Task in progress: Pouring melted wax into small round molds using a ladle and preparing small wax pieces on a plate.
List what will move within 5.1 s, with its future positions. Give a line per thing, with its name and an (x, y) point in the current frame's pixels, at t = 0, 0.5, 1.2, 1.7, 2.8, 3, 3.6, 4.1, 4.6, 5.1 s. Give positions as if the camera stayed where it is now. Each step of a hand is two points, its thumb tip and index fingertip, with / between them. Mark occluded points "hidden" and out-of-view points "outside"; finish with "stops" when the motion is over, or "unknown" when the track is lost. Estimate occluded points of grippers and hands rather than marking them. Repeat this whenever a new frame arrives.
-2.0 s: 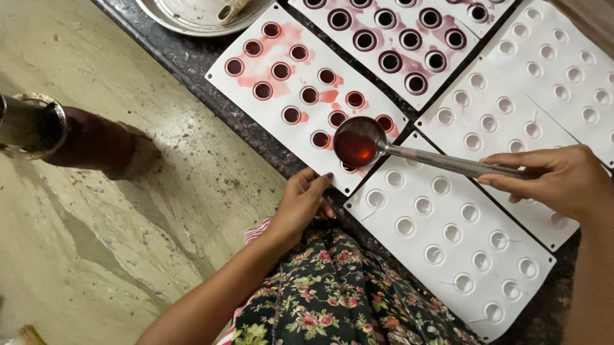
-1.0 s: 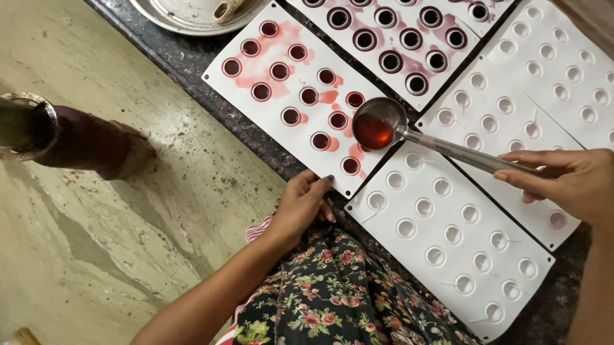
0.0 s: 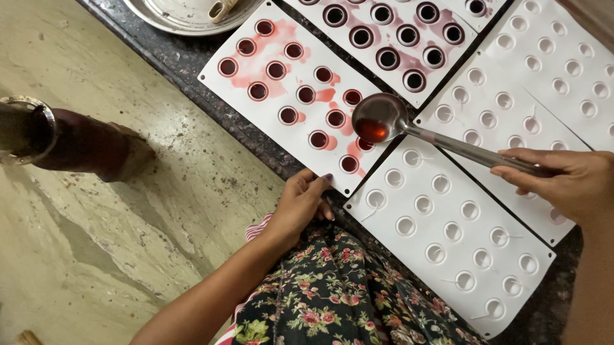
steel ladle: (441, 140) (439, 144) (431, 147) (422, 152) (316, 122) (302, 118) (9, 156) outside outside outside
left hand: (328, 178)/(334, 182) (328, 178)/(335, 182) (326, 177)/(332, 182) (326, 176)/(332, 180) (254, 206)/(267, 200) (210, 209)/(225, 203) outside/(6, 224) outside outside outside
right hand: (500, 168)/(509, 151) (494, 168)/(506, 151) (490, 179)/(504, 168) (489, 182)/(501, 173) unknown

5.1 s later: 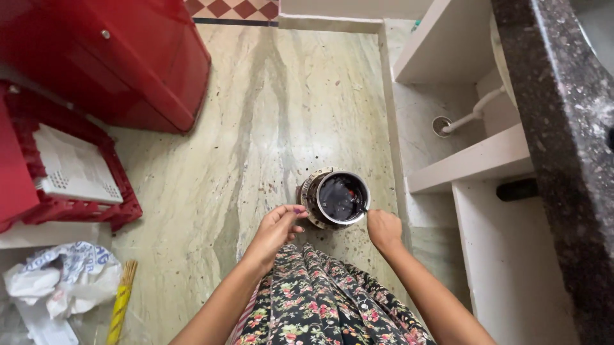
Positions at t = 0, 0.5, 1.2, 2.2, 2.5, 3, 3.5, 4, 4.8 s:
steel ladle: (363, 208) (350, 223) (361, 216) (349, 199) (355, 193) (356, 214) (358, 206) (349, 213) (348, 214)
right hand: (375, 217)/(375, 221) (361, 230)/(359, 230) (375, 235)/(374, 229) (365, 210)/(366, 209) (376, 207)/(375, 209) (366, 218)/(364, 220) (369, 222)/(369, 219) (360, 229)/(360, 223) (358, 230)/(359, 224)

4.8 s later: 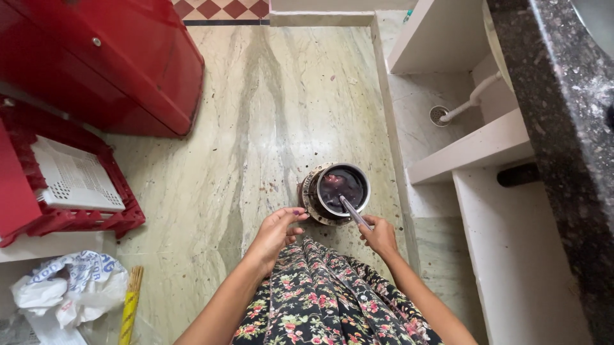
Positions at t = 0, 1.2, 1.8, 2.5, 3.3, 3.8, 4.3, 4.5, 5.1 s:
steel ladle: (350, 210) (351, 209) (353, 191) (364, 194) (360, 198) (353, 208) (355, 194) (358, 210) (356, 195)
left hand: (293, 213)/(302, 213) (288, 215)/(298, 213) (289, 216)/(299, 215) (286, 216)/(297, 215) (292, 215)/(301, 214) (298, 208)/(308, 207) (311, 198)/(320, 198) stops
right hand: (361, 226)/(361, 219) (361, 211)/(360, 213) (379, 206)/(377, 206) (381, 201)/(380, 202) (372, 207)/(369, 206) (367, 216)/(368, 219) (370, 211)/(367, 209) (371, 216)/(370, 218) (368, 215)/(368, 211)

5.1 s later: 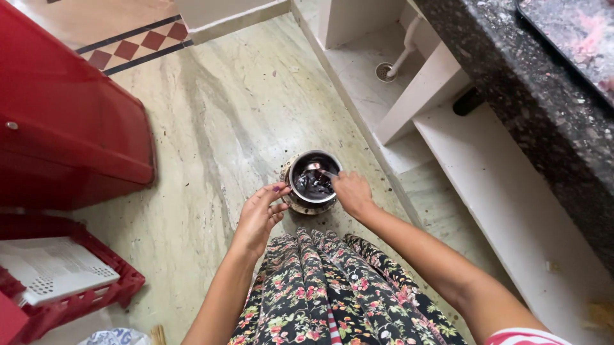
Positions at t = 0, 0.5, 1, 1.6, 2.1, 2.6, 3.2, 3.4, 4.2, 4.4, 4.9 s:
steel ladle: (324, 172) (329, 192) (339, 184) (335, 179) (329, 194) (330, 188) (331, 185) (332, 185) (333, 190) (335, 185) (323, 191)
right hand: (342, 187)/(340, 184) (341, 194)/(341, 196) (353, 190)/(350, 187) (350, 184)/(345, 182) (340, 199)/(339, 196) (352, 207)/(351, 198) (350, 203)/(349, 190) (350, 202)/(349, 189) (345, 198)/(342, 188) (351, 192)/(343, 184) (340, 193)/(331, 192)

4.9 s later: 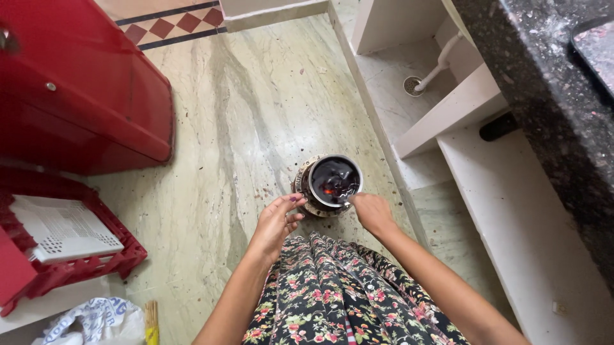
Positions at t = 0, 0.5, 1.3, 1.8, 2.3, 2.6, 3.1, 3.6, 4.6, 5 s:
steel ladle: (343, 199) (349, 179) (348, 178) (347, 191) (353, 188) (338, 193) (350, 188) (335, 182) (347, 180) (352, 191)
right hand: (361, 203)/(352, 201) (365, 187)/(361, 185) (365, 187)/(357, 181) (351, 200)/(351, 193) (371, 197)/(359, 191) (358, 200)/(347, 196) (366, 197)/(363, 197) (353, 189)/(348, 188) (367, 191)/(356, 184) (364, 201)/(360, 194)

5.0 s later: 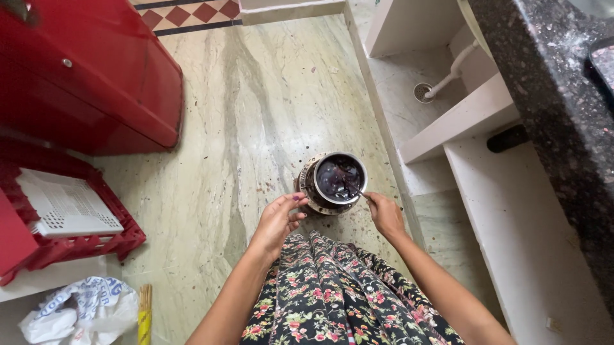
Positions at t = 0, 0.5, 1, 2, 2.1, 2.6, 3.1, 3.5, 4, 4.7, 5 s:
steel ladle: (357, 191) (356, 191) (354, 190) (355, 190) (353, 188) (351, 177) (353, 188) (362, 180) (358, 190) (360, 194) (362, 189)
right hand: (369, 201)/(365, 194) (369, 205)/(366, 198) (367, 205)/(364, 198) (372, 201)/(363, 193) (370, 199)/(360, 193) (367, 185)/(362, 180) (361, 191)/(362, 189) (375, 187)/(372, 181) (375, 199)/(376, 200) (376, 208)/(385, 202) (380, 208)/(390, 204)

